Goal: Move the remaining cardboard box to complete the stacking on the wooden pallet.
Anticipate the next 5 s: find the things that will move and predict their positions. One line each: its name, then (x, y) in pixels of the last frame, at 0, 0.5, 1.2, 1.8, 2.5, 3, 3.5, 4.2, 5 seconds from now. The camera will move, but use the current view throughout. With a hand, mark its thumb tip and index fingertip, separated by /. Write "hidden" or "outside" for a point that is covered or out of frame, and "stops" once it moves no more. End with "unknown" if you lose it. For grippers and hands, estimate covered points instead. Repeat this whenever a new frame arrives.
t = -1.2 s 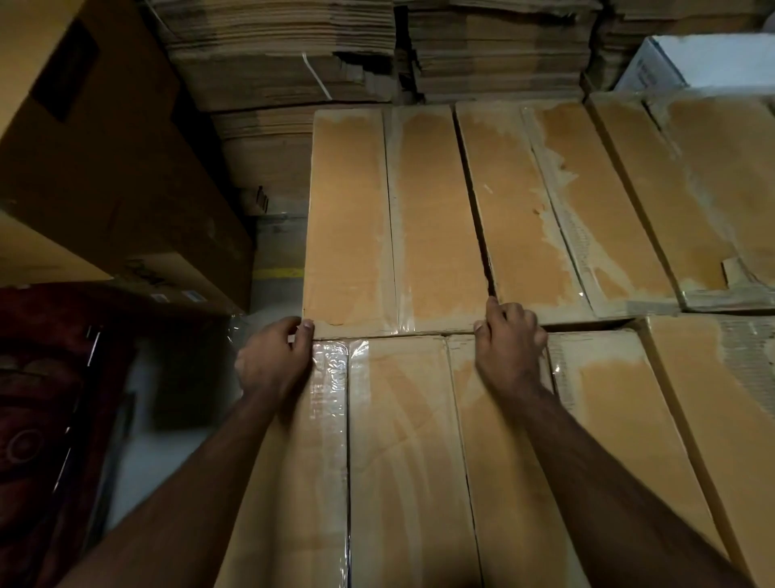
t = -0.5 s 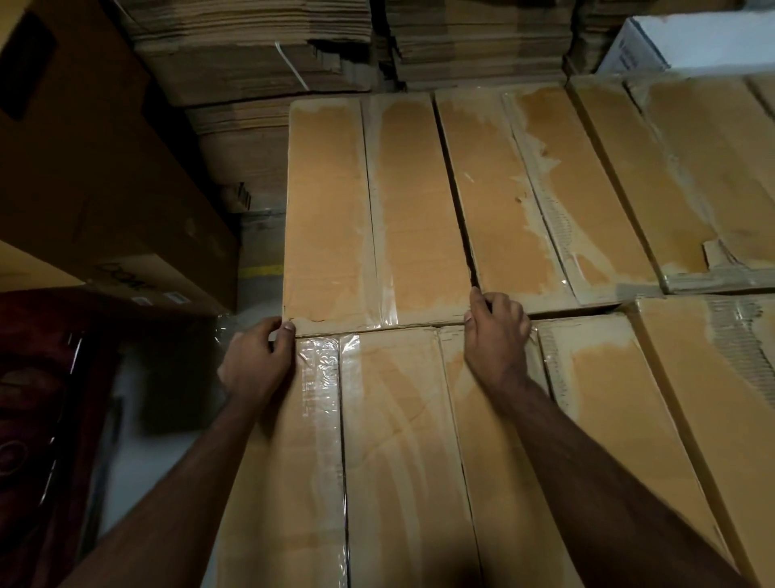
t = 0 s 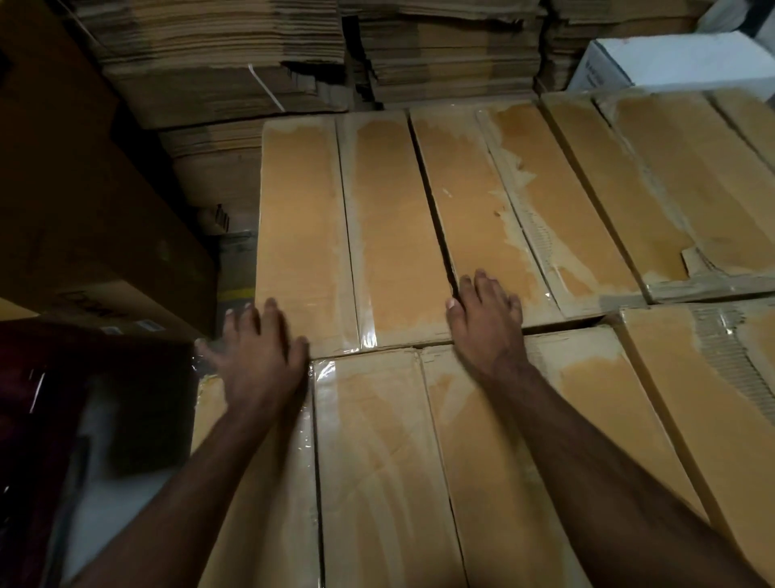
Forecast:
brown cardboard box with torn flap: (656, 192) (656, 192) (656, 192) (656, 192) (656, 192) (652, 193) (633, 198) (643, 197) (656, 194)
narrow brown cardboard box: (753, 164) (753, 164) (753, 164) (753, 164) (753, 164) (753, 164) (753, 164) (753, 164) (727, 184)
left hand: (298, 336)/(268, 303) (459, 323)/(429, 278) (493, 306)/(449, 294) (485, 306)/(455, 301) (515, 313)/(482, 277) (676, 286)/(647, 271) (678, 267)/(628, 267) (671, 285)/(640, 272) outside
right hand: (452, 299)/(466, 276) (459, 295)/(472, 285) (565, 262)/(600, 247) (569, 259)/(608, 243) (579, 282)/(596, 263) (703, 275)/(701, 262) (740, 258)/(755, 240) (765, 275)/(761, 257) outside

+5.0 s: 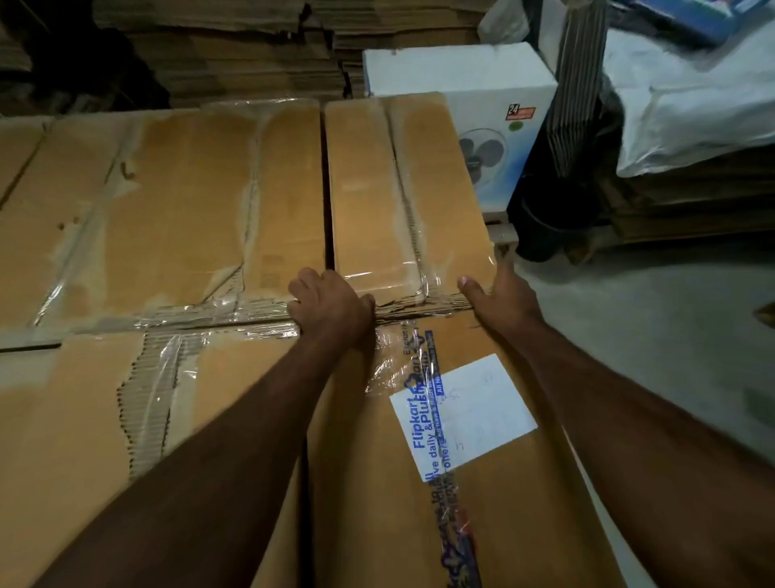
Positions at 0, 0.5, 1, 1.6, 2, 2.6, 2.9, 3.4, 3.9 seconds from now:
left hand: (369, 292)/(326, 281) (363, 323)/(338, 285) (311, 425)/(276, 381) outside outside outside outside outside outside
right hand: (460, 277)/(487, 273) (466, 282)/(497, 258) (497, 404)/(528, 365) outside outside outside outside outside outside

